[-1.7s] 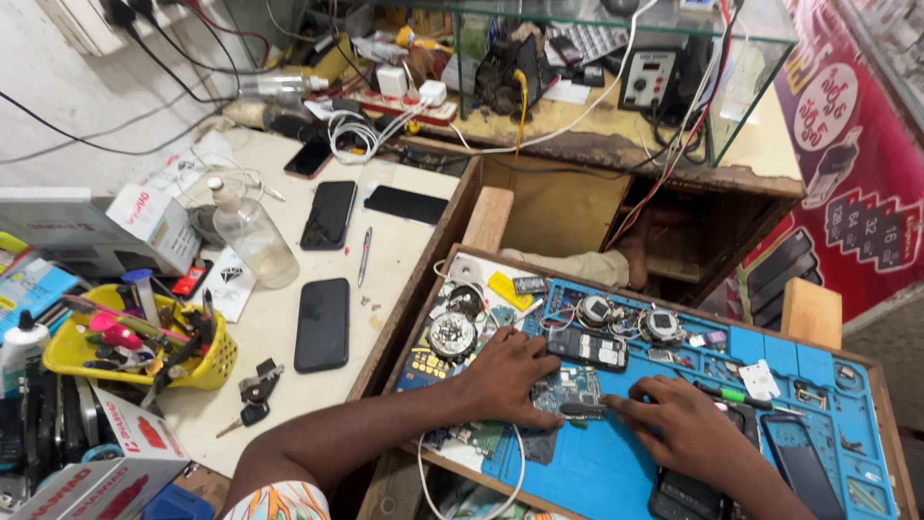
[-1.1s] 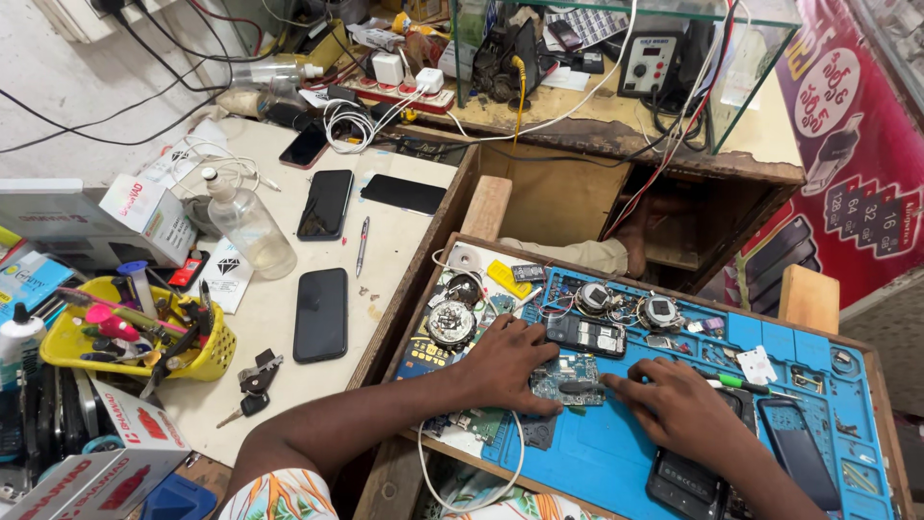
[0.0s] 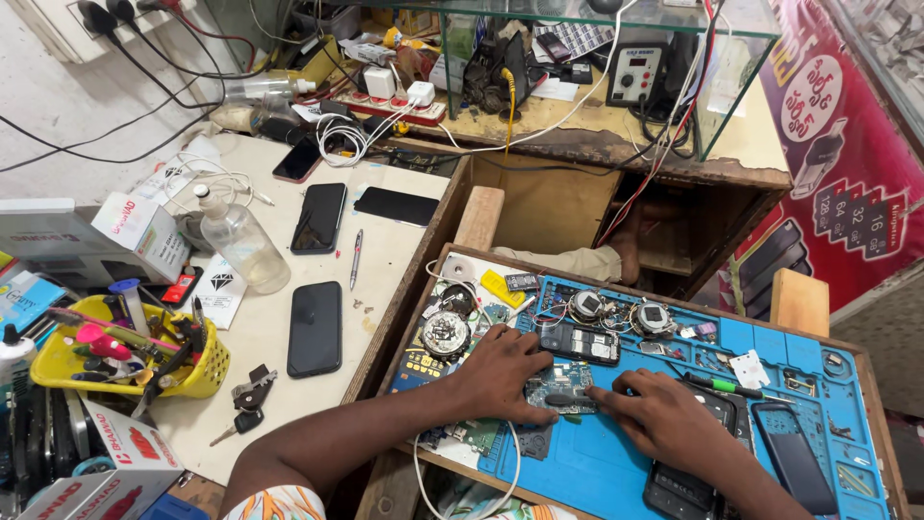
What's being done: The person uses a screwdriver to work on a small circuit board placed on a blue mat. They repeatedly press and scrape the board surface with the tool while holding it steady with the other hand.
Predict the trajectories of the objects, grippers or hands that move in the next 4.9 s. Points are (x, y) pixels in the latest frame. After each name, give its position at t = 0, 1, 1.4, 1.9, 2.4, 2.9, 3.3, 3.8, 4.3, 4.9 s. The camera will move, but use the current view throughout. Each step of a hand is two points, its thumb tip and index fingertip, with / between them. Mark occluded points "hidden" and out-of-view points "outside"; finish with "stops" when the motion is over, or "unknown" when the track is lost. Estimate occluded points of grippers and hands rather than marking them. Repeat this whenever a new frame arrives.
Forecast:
small dark-headed brush tool: (582, 400) (606, 383) (608, 381) (613, 395) (610, 386) (573, 389) (571, 384) (569, 405) (588, 406) (610, 380)
right hand: (617, 418)/(589, 390) (643, 407)/(608, 374) (650, 404)/(617, 372) (651, 410)/(625, 385) (644, 406)/(617, 377) (615, 410)/(579, 375) (609, 412)/(576, 374) (601, 422)/(574, 394) (627, 427)/(596, 398) (647, 407)/(620, 372)

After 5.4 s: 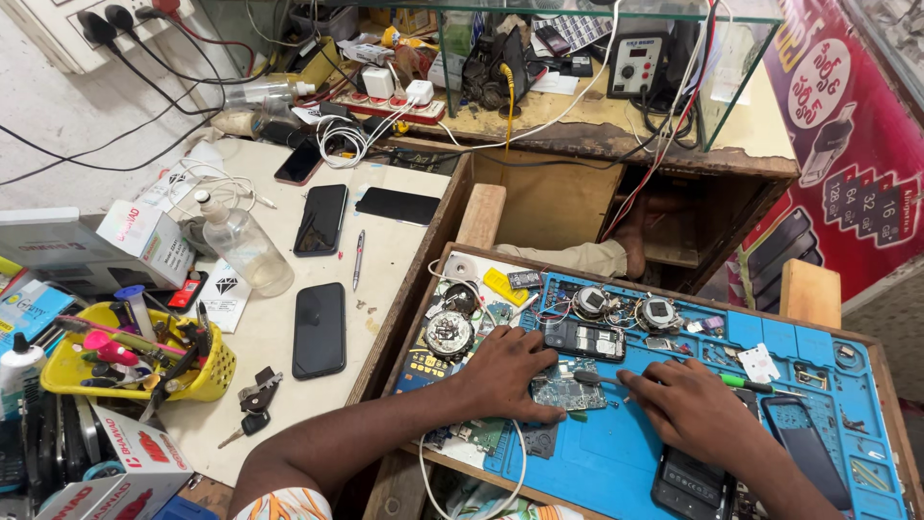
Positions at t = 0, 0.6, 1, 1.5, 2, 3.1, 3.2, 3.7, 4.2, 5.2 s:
small dark-headed brush tool: (609, 380) (607, 384) (607, 385) (606, 388) (607, 389) (605, 391) (607, 390) (610, 389) (611, 402) (613, 403)
right hand: (647, 407)/(620, 371) (640, 406)/(616, 374) (638, 407)/(617, 374) (637, 409)/(616, 378) (636, 407)/(616, 378) (636, 409)/(614, 380) (638, 408)/(615, 379) (641, 409)/(618, 381) (643, 416)/(621, 392) (650, 418)/(626, 393)

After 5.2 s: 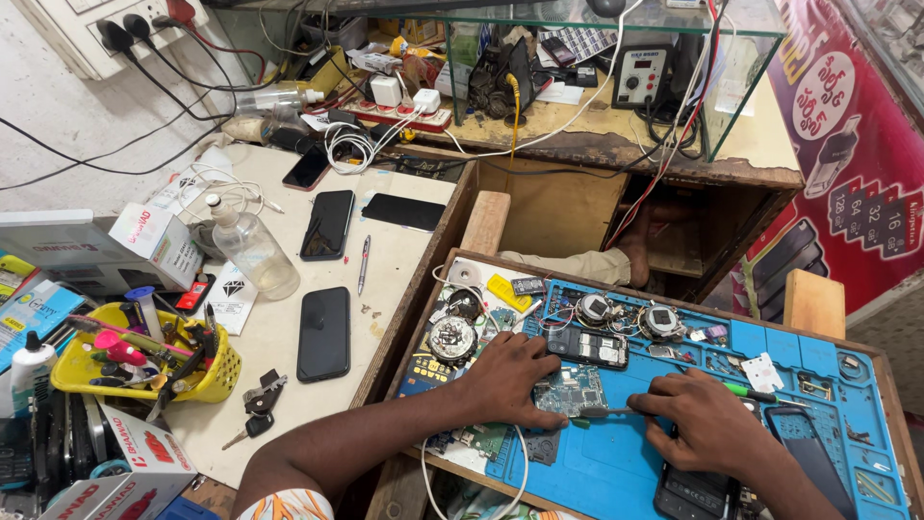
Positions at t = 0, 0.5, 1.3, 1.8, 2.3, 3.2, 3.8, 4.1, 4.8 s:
small dark-headed brush tool: (618, 413) (614, 393) (617, 396) (607, 409) (617, 401) stops
right hand: (655, 429)/(631, 403) (648, 416)/(619, 382) (648, 418)/(624, 387) (638, 424)/(613, 397) (646, 416)/(625, 392) (646, 414)/(623, 386) stops

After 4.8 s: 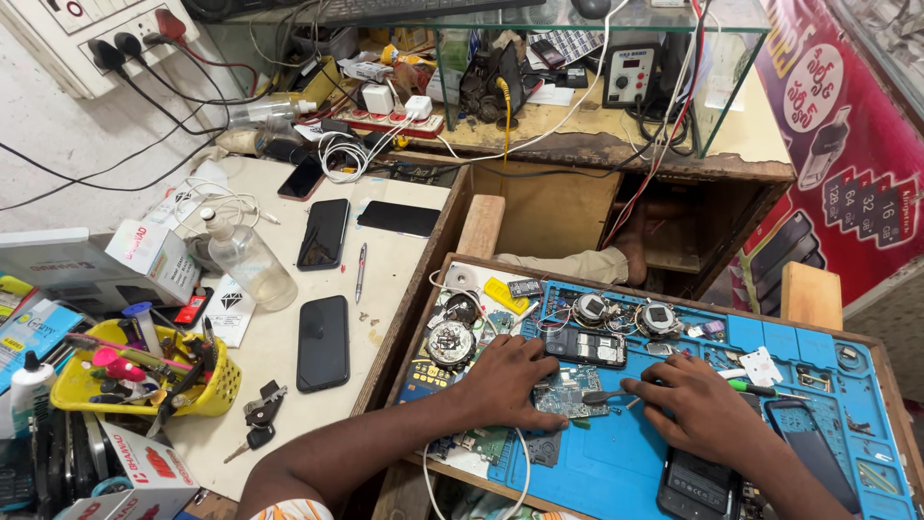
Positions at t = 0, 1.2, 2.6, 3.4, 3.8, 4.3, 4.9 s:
small dark-headed brush tool: (616, 394) (612, 399) (606, 404) (615, 397) (607, 397) (606, 395) (595, 396)
right hand: (647, 410)/(624, 383) (643, 414)/(617, 386) (636, 422)/(611, 392) (645, 414)/(621, 386) (636, 416)/(613, 384) (638, 414)/(612, 381) (626, 412)/(600, 379)

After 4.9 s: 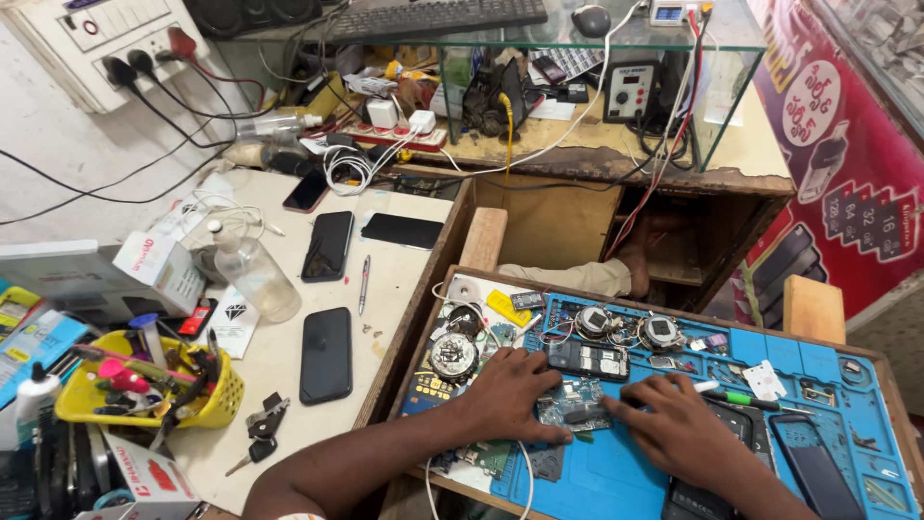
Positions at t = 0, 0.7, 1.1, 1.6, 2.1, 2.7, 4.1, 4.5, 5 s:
small dark-headed brush tool: (598, 413) (619, 421) (603, 423) (596, 425) (603, 421) (609, 412) (577, 405) (604, 408) (631, 400)
right hand: (629, 429)/(602, 395) (645, 432)/(628, 406) (631, 441)/(608, 414) (627, 445)/(603, 413) (632, 439)/(611, 411) (636, 433)/(614, 397) (623, 434)/(581, 396) (644, 430)/(611, 393) (658, 419)/(637, 390)

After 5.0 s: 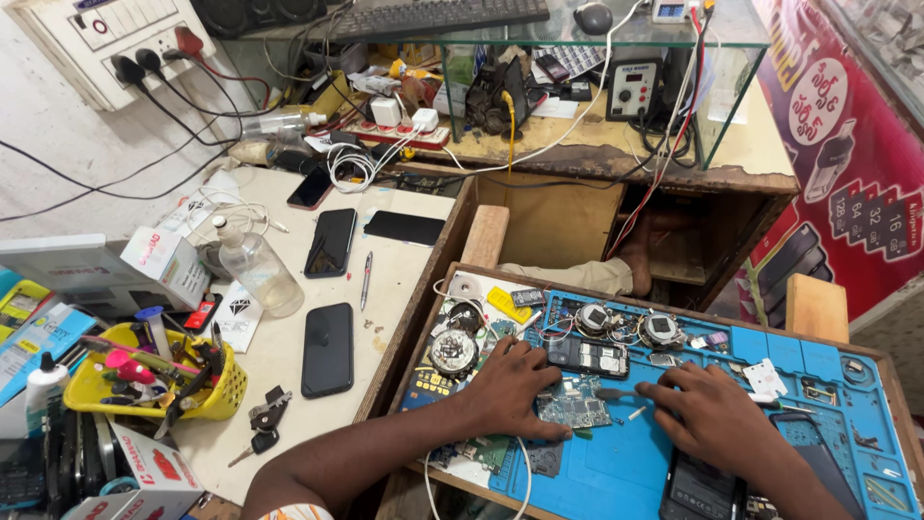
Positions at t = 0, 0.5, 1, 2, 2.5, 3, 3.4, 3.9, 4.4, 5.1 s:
small dark-headed brush tool: (630, 394) (628, 397) (626, 397) (624, 397) (620, 399) (624, 407) (621, 398) (613, 405) (611, 404) (598, 421)
left hand: (565, 440)/(545, 383) (569, 449)/(557, 372) outside (567, 431)/(564, 368) (566, 440)/(557, 390) (565, 444)/(557, 387) (566, 444)/(559, 381) stops
right hand: (657, 414)/(635, 385) (659, 415)/(636, 387) (670, 433)/(646, 397) (659, 417)/(630, 389) (651, 417)/(623, 388) (654, 421)/(628, 396) (651, 417)/(621, 387) (645, 423)/(618, 396) (643, 425)/(613, 394) (631, 436)/(602, 407)

